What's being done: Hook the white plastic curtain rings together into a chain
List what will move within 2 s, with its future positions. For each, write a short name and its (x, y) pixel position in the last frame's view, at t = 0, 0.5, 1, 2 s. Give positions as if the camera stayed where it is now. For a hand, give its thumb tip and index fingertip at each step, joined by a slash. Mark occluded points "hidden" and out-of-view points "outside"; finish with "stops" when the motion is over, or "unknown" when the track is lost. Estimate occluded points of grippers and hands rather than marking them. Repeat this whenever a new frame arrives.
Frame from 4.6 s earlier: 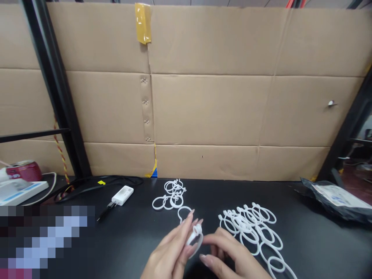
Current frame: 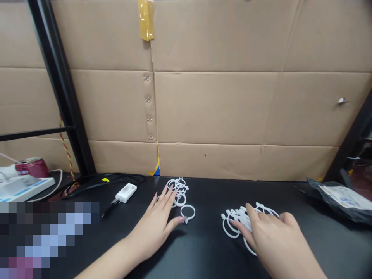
white plastic curtain ring: (188, 212) (192, 225) (192, 233) (203, 252)
white plastic curtain ring: (161, 201) (157, 222) (152, 233) (139, 258)
white plastic curtain ring: (166, 205) (161, 211) (157, 218) (149, 233)
white plastic curtain ring: (181, 190) (181, 190) (175, 187) (191, 228)
left hand: (183, 216)/(179, 190) (200, 260)/(191, 216) (175, 214)/(180, 200) (181, 231)/(185, 206)
right hand: (238, 219)/(249, 212) (226, 226)/(221, 221) (169, 180)/(169, 180) (213, 267)/(210, 263)

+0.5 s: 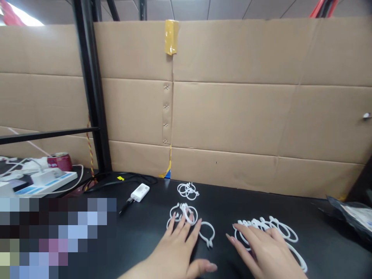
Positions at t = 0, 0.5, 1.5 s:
white plastic curtain ring: (206, 232) (206, 239) (216, 260)
white plastic curtain ring: (173, 225) (169, 234) (157, 257)
white plastic curtain ring: (177, 214) (173, 220) (165, 234)
white plastic curtain ring: (191, 194) (186, 192) (205, 235)
left hand: (215, 268)/(203, 222) (190, 219)/(193, 205) (195, 237)/(200, 212)
right hand: (241, 237)/(233, 231) (181, 184)/(181, 184) (226, 278)/(224, 273)

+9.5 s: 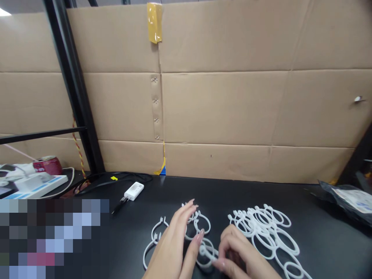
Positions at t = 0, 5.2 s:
white plastic curtain ring: (207, 255) (228, 252)
left hand: (195, 234)/(198, 209) (212, 265)/(208, 247)
right hand: (216, 250)/(223, 260) (224, 250)/(221, 232)

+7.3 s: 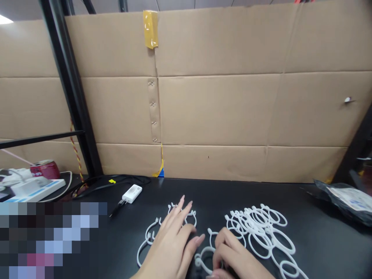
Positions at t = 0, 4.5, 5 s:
white plastic curtain ring: (207, 260) (221, 273) (223, 264)
left hand: (196, 239)/(196, 235) (192, 269)/(219, 247) unknown

